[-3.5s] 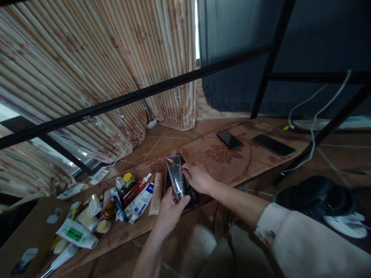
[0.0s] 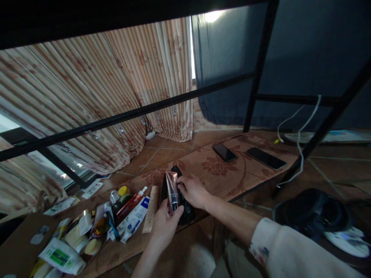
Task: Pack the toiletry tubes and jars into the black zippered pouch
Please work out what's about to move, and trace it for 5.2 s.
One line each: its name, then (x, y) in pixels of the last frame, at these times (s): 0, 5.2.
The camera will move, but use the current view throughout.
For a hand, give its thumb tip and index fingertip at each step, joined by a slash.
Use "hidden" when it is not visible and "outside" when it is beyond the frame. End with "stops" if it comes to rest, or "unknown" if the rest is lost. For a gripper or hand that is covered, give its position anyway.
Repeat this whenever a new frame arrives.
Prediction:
shiny silver tube: (172, 189) (167, 182)
left hand: (184, 206)/(179, 201) (175, 205)/(175, 199)
right hand: (181, 186)/(177, 184) (166, 196)/(160, 195)

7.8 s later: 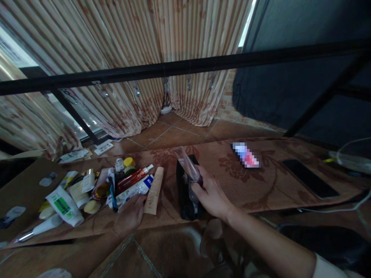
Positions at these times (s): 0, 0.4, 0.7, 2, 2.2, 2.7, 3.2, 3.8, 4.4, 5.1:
shiny silver tube: (190, 168) (193, 168) (196, 170) stops
right hand: (196, 184)/(191, 169) (193, 183)/(194, 175) (196, 173)/(192, 176) (197, 177)/(192, 173) (197, 178)/(192, 174) (197, 177)/(194, 176) (197, 179)/(194, 177) (195, 183)/(193, 176) (194, 181)/(193, 175) (194, 175)/(192, 174)

